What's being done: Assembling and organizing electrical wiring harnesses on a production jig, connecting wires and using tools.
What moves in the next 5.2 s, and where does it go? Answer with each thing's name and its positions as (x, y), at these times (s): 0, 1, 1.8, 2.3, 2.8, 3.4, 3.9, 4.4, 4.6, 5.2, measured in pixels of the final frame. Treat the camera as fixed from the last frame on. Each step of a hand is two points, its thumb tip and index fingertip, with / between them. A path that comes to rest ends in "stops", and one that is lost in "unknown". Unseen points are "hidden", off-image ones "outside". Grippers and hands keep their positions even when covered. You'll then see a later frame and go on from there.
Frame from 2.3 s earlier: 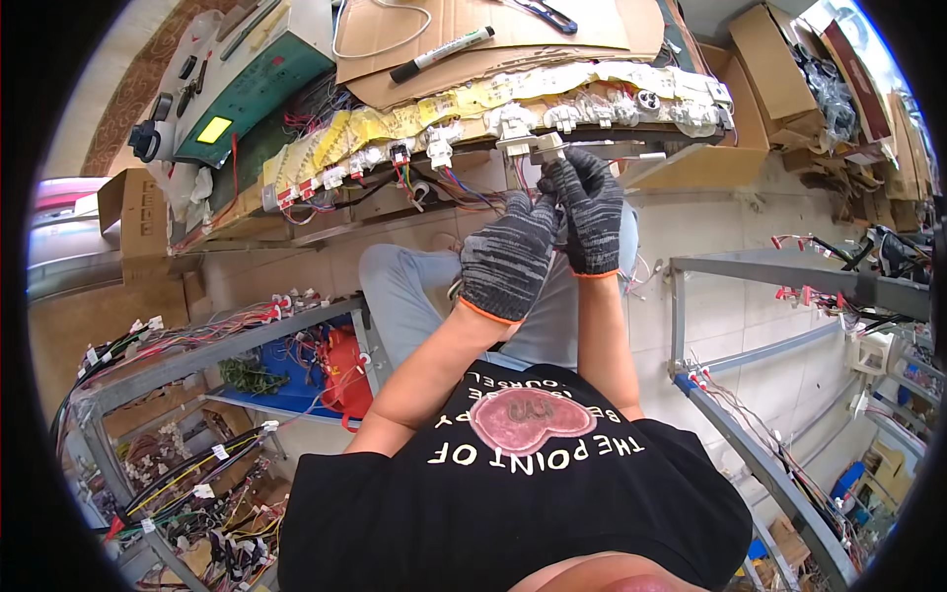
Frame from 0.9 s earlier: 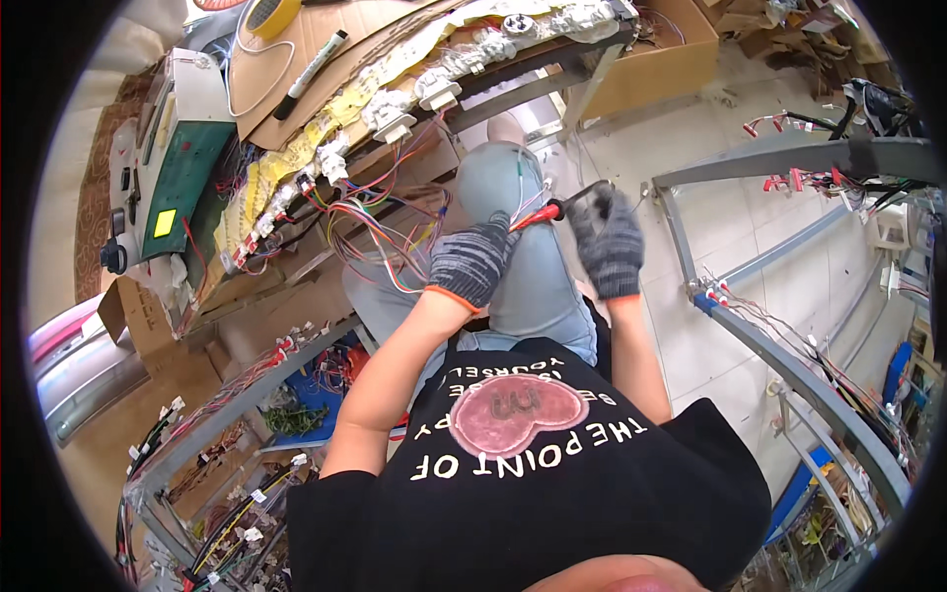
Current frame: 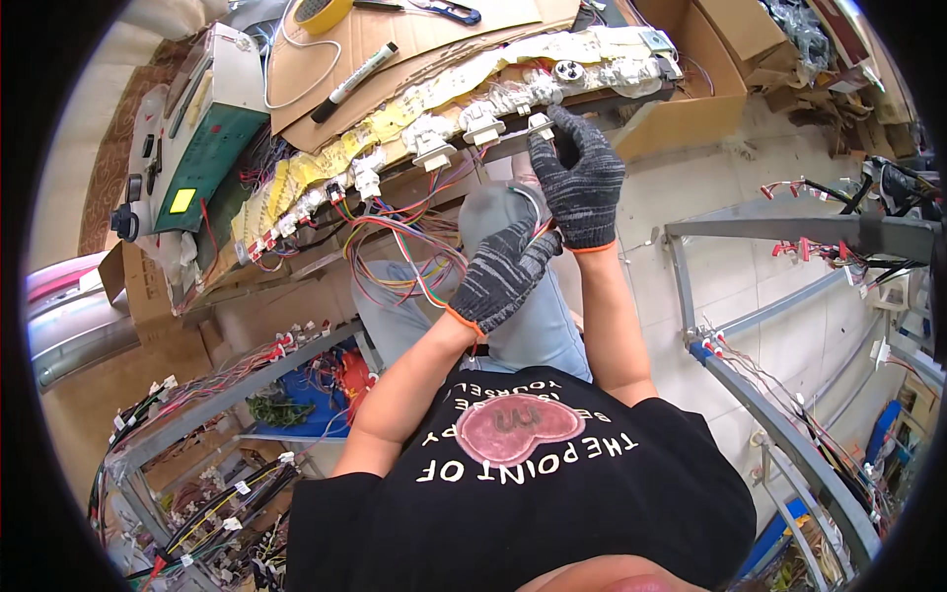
multicolored wiring harness: (422, 249) (416, 253) (483, 243) (465, 247) (469, 239) (468, 236) (467, 226) (467, 224) (464, 229) (463, 221)
left hand: (552, 249)/(547, 228) (542, 217)/(558, 231) (619, 294)/(618, 295) (644, 241)/(643, 248) (641, 243)/(642, 244) (606, 217)/(618, 207) (607, 216)/(622, 214) (607, 211)/(621, 209) (608, 203)/(623, 206) (601, 222)/(592, 192)
right hand: (537, 138)/(553, 110) (586, 225)/(576, 242) (684, 214)/(656, 199) (685, 227)/(619, 212) (701, 139)/(686, 130) (679, 103)/(681, 91) (677, 102)/(680, 91) (657, 123)/(652, 110) (636, 126)/(621, 110) (650, 104)/(636, 115)

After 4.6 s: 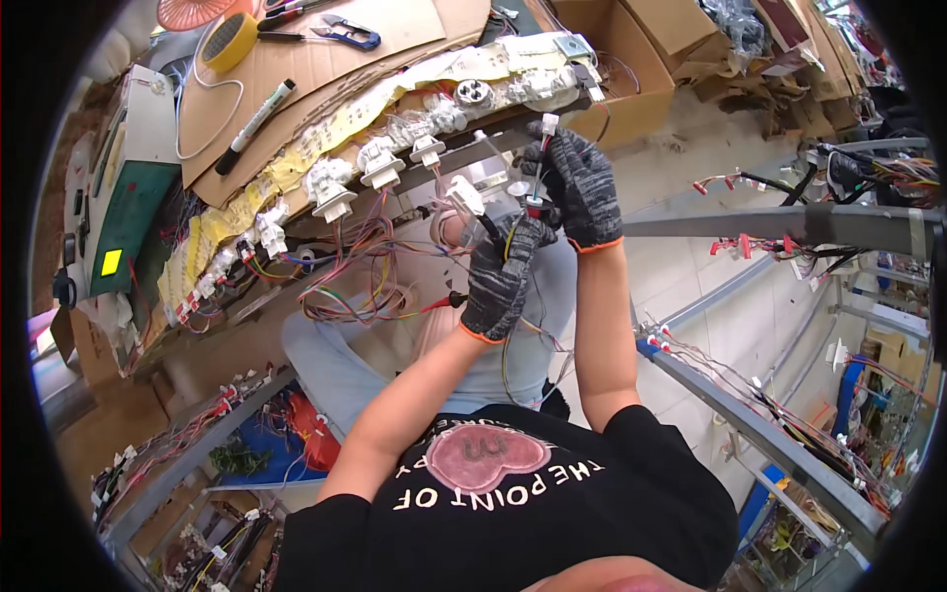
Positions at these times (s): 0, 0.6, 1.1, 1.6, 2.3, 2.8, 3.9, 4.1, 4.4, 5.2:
multicolored wiring harness: (377, 274) (374, 267) (371, 270) (370, 271) (368, 278) (354, 280) (361, 287) (359, 284) (362, 286) (426, 251)
left hand: (526, 229)/(543, 229) (520, 250)/(507, 220) (533, 234)/(525, 230) (519, 218)/(513, 194) (517, 203)/(531, 206) (485, 203)/(480, 180) (545, 232)/(516, 174) (546, 237)/(517, 177) (520, 295)/(487, 230) (272, 291)/(276, 286)
right hand: (551, 142)/(535, 126) (566, 118)/(551, 130) (555, 112)/(542, 122) (537, 119)/(528, 122) (553, 118)/(552, 123) (483, 150)/(474, 157) (502, 84)/(490, 71) (501, 97)/(485, 61) (503, 93)/(498, 56) (530, 72)/(526, 46)

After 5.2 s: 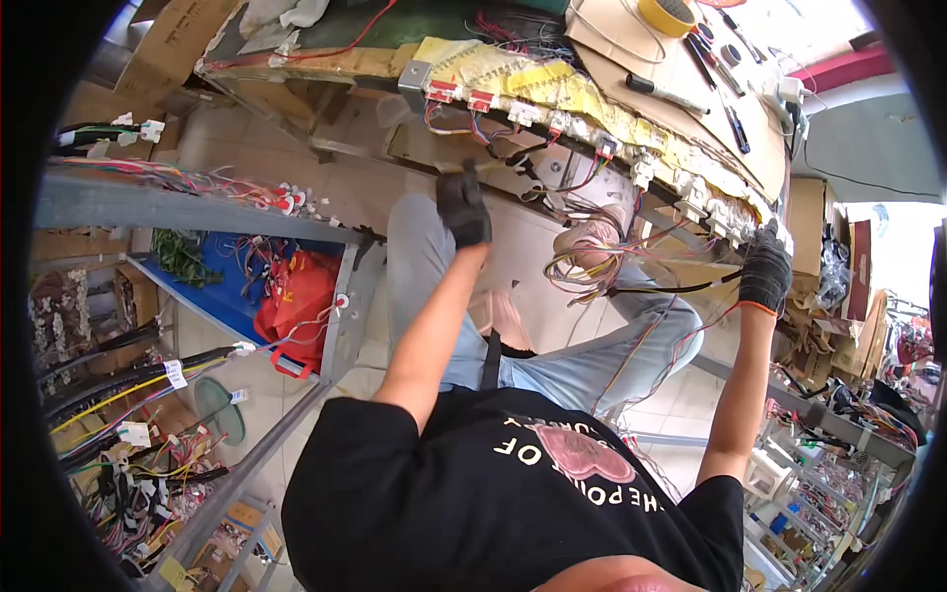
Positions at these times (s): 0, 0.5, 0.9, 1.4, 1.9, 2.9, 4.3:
multicolored wiring harness: (599, 259) (610, 245) (607, 242) (601, 238) (595, 240) (595, 240) (625, 250)
black and white marker pen: (666, 93) (666, 93) (666, 93) (666, 93) (666, 93) (666, 93) (691, 176)
left hand: (471, 167)/(474, 166) (558, 181)/(550, 186) (562, 173)/(552, 175) (542, 191)/(539, 177) (511, 196)/(513, 187) (471, 125)/(473, 124) (635, 192)/(636, 177)
right hand: (764, 235)/(771, 221) (765, 232)/(773, 217) (761, 233)/(771, 219) (753, 241)/(770, 222) (755, 237)/(768, 222) (758, 241)/(769, 221) (672, 167)/(684, 158)

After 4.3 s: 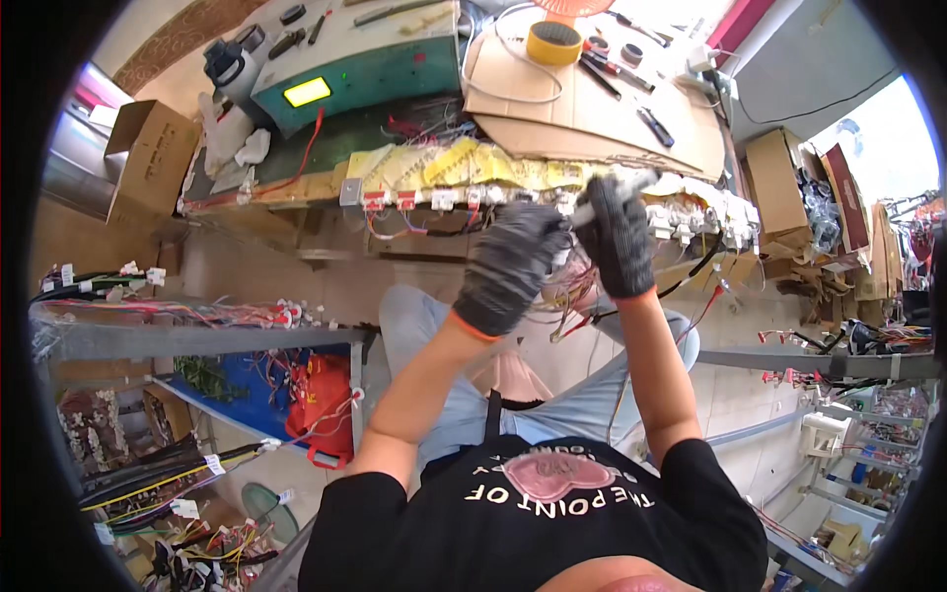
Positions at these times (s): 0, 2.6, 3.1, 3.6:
multicolored wiring harness: (570, 289) (564, 340) (574, 467) (545, 455)
black and white marker pen: (614, 197) (576, 155) stops
left hand: (562, 234)/(560, 220) (499, 319)/(490, 287) (531, 512)/(528, 503) (517, 467)/(511, 448)
right hand: (588, 199)/(596, 186) (760, 177)/(763, 172) (629, 229)/(612, 226) (731, 284)/(733, 268)

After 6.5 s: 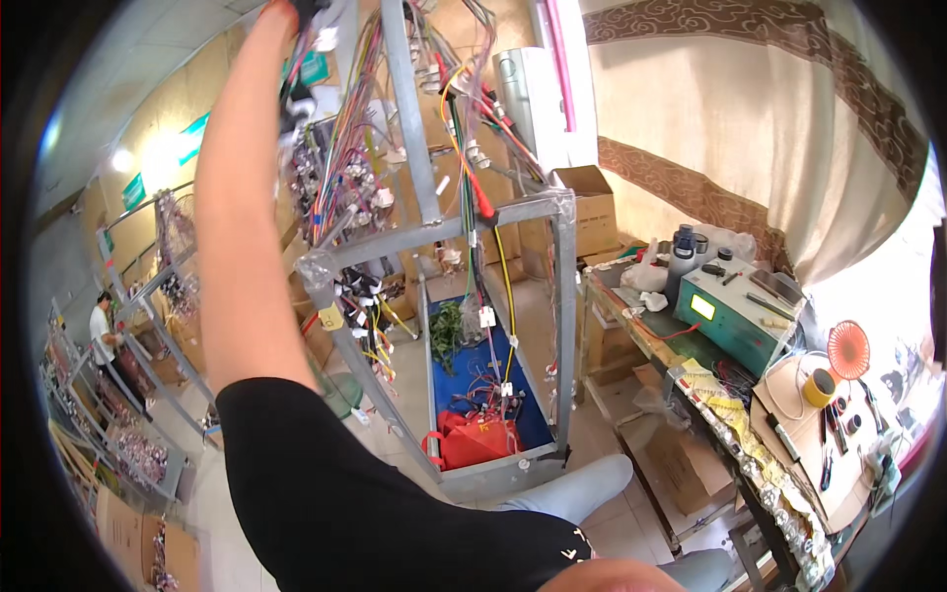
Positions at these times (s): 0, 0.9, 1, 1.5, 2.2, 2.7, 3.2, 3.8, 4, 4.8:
multicolored wiring harness: (300, 74) (623, 470) (639, 490) (720, 492) (679, 528) (588, 537) (533, 483) (554, 473) (557, 460) (581, 457)
left hand: outside (585, 535)/(604, 527) (613, 526)/(629, 528) (674, 443)/(683, 433) (622, 427)/(640, 401) (583, 459)/(583, 470) (546, 470)/(576, 467) (538, 489)/(552, 493) (559, 472)/(573, 473) (588, 471)/(611, 462)
right hand: (847, 445)/(852, 480) (637, 512)/(626, 512) (680, 537)/(677, 527) outside/(790, 561) unknown

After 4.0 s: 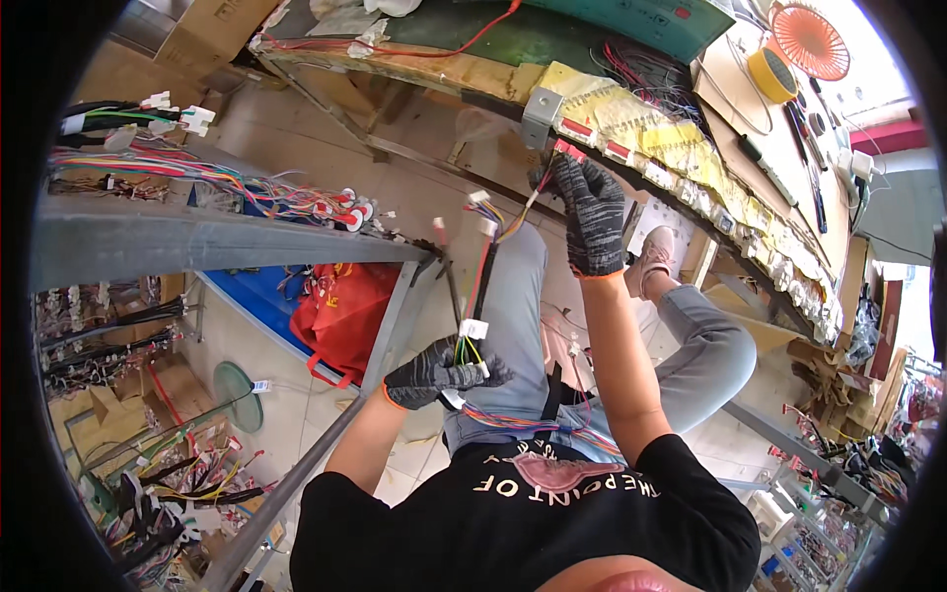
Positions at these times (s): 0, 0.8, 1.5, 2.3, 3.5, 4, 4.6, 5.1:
multicolored wiring harness: (473, 392) (497, 360) (489, 362) (515, 333) (538, 342) (538, 346) (548, 335) (555, 310)
left hand: (481, 373)/(494, 351) (513, 346)/(534, 315) (496, 328)/(517, 301) (522, 301)/(559, 278) (533, 302)/(563, 267) (545, 299)/(570, 260) (551, 292)/(577, 269) (554, 286)/(569, 261)
right hand: (562, 163)/(547, 156) (567, 154)/(553, 155) (581, 229)/(568, 196) (607, 183)/(605, 182) (633, 204)/(626, 173) (649, 202)/(641, 192) (641, 199)/(640, 186) (623, 243)/(619, 218)

